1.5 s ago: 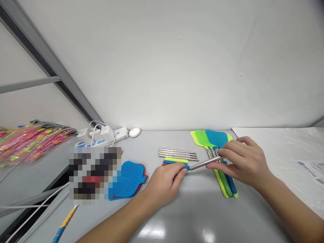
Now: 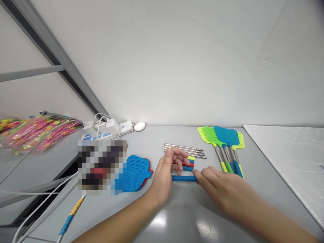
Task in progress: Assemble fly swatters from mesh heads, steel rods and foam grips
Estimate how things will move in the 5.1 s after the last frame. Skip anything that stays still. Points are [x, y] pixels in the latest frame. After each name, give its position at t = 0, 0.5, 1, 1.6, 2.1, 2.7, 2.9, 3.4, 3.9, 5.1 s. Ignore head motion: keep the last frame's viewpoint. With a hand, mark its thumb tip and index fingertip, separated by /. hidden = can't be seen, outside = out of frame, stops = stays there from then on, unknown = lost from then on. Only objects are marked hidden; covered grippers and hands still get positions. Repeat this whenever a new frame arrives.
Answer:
telescopic steel rod: hidden [204, 168] [201, 171] [163, 121] [140, 143] [141, 163] [146, 156] [205, 142] [209, 163] [212, 167]
blue foam grip: [183, 178] [187, 168] [186, 170] [154, 141] [127, 158] [128, 173] hidden hidden hidden hidden
blue mesh swatter head: [134, 173] [134, 173] [134, 173] [134, 173] [137, 186] [171, 172] [209, 155] [242, 143] stops
left hand: [168, 147]/[188, 156] [186, 158]/[176, 171] [184, 153]/[186, 168] [160, 138]/[163, 144] [136, 154]/[128, 167] [136, 191]/[137, 171] [142, 178]/[139, 165] [200, 152]/[201, 166] [203, 171]/[209, 182] [204, 176]/[207, 187]
right hand: [213, 184]/[197, 179] [210, 172]/[214, 173] [211, 171]/[208, 175] [201, 167]/[196, 157] [138, 194]/[131, 177] [196, 178]/[180, 178] [232, 170]/[222, 164] [231, 151]/[225, 153] [232, 154]/[241, 170] [233, 155]/[245, 168]

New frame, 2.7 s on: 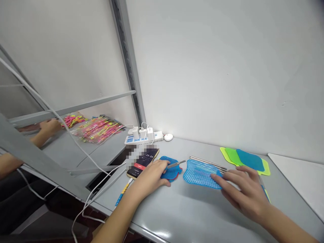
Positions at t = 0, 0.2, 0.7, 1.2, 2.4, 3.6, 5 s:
telescopic steel rod: [176, 164] [180, 159] [234, 154] [235, 176] [237, 181] [238, 181] [243, 172]
blue mesh swatter head: [202, 175] [236, 167] [265, 164] [266, 166] [264, 167] [269, 173] [305, 172]
left hand: [171, 186]/[172, 169] [176, 176]/[174, 165] [231, 160]/[230, 173] [229, 181]/[234, 193] [230, 186]/[233, 197] [237, 185]/[230, 196] [221, 173]/[215, 180]
right hand: [226, 182]/[213, 177] [258, 181]/[250, 173] [257, 168]/[250, 170] [257, 171]/[266, 187] [258, 173]/[271, 187] [250, 171]/[261, 196] [270, 162]/[277, 180]

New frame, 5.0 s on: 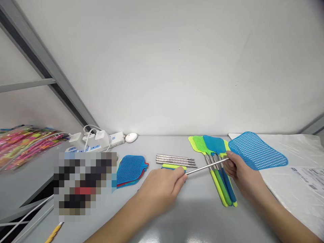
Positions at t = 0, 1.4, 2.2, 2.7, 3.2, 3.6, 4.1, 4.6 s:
telescopic steel rod: [207, 167] [242, 167] [234, 160] [237, 158] [240, 177] [239, 166] [241, 157] [251, 162]
blue foam grip: hidden [144, 181] [123, 163] [131, 176] [138, 189] [125, 167] [129, 166] hidden
blue mesh swatter head: [256, 151] outside [315, 148] [317, 136] hidden hidden hidden hidden
left hand: [184, 176]/[180, 185] [186, 176]/[183, 177] [172, 161]/[158, 168] [183, 174]/[172, 174] [197, 187]/[185, 185] [181, 171]/[166, 170] [178, 167]/[165, 169] [183, 174]/[172, 175]
right hand: [229, 150]/[235, 166] [217, 158]/[226, 176] [229, 152]/[243, 170] [231, 148]/[239, 166] [207, 169]/[219, 190] [224, 157]/[237, 176] [243, 147]/[256, 166] [230, 151]/[239, 169]

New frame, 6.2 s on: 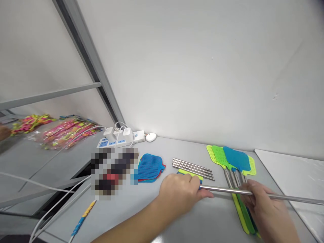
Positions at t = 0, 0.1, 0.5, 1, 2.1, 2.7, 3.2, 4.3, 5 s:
telescopic steel rod: [263, 195] [262, 196] [259, 187] [250, 195] [251, 180] [259, 177] [273, 189] [278, 197] [261, 178]
left hand: [213, 195]/[191, 188] [215, 198]/[194, 190] [211, 195]/[195, 188] [216, 199]/[194, 191] [199, 179]/[184, 179] [198, 179]/[183, 179] [204, 184]/[186, 183] [209, 192]/[189, 189] [196, 174]/[180, 176]
right hand: [249, 179]/[259, 203] [246, 180]/[253, 204] [219, 175]/[224, 194] unknown

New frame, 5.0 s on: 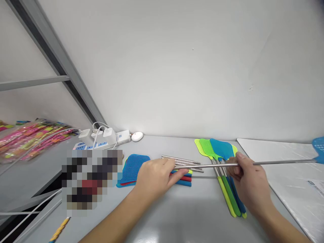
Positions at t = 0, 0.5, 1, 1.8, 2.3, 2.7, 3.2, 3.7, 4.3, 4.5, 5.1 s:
telescopic steel rod: [243, 164] [239, 169] [212, 163] [197, 176] [196, 176] [210, 185] [228, 170] [226, 167] [226, 169] [226, 167] hidden
blue foam grip: hidden hidden hidden hidden hidden [203, 197] [248, 203] [237, 195] [237, 193] [236, 193] hidden
blue mesh swatter head: [319, 150] outside [285, 161] [248, 175] [243, 172] [229, 144] [220, 143] [222, 144] [222, 147] [222, 147] [222, 151]
left hand: [184, 169]/[169, 174] [191, 177]/[174, 179] [184, 168]/[169, 172] [197, 181]/[182, 182] [191, 178]/[184, 183] [210, 200]/[214, 213] [200, 200]/[201, 205] [200, 197]/[201, 204] [198, 194]/[199, 200] [194, 188]/[195, 193] [183, 192]/[178, 185]
right hand: [236, 153]/[240, 174] [223, 160]/[229, 181] [225, 160]/[223, 180] [219, 172]/[203, 161] [216, 170]/[200, 161] [210, 177]/[206, 189] [223, 157]/[235, 173] [222, 156]/[228, 172] [221, 157]/[229, 171] [222, 156]/[231, 170] [200, 166]/[209, 174]

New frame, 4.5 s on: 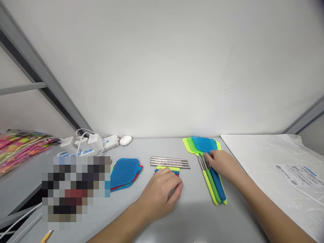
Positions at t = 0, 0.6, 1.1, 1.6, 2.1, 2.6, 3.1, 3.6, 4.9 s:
blue foam grip: [218, 184] hidden hidden hidden hidden [218, 194] stops
blue foam grip: [156, 183] [156, 183] [166, 197] [165, 190] [145, 169] [156, 170] [165, 182] [180, 154] [173, 164]
telescopic steel rod: hidden [162, 170] [162, 170] [165, 169] [185, 163] [184, 166] [182, 179] [197, 160] [193, 165]
red foam grip: [160, 179] [160, 179] [160, 179] [160, 179] [160, 179] [160, 179] [160, 179] [163, 196] [170, 182]
left hand: [179, 185]/[181, 190] [170, 190]/[165, 184] [176, 192]/[171, 184] [179, 187]/[176, 181] [162, 165]/[160, 171] [167, 169]/[163, 171] [177, 184]/[174, 172] [174, 197]/[160, 189] [174, 184]/[170, 183]
right hand: [206, 153]/[214, 164] [187, 164]/[195, 171] [172, 161]/[171, 164] [177, 161]/[177, 163] [196, 167]/[196, 163] [200, 167]/[196, 162] [192, 178]/[188, 175] [203, 163]/[202, 159] [199, 168]/[198, 163]

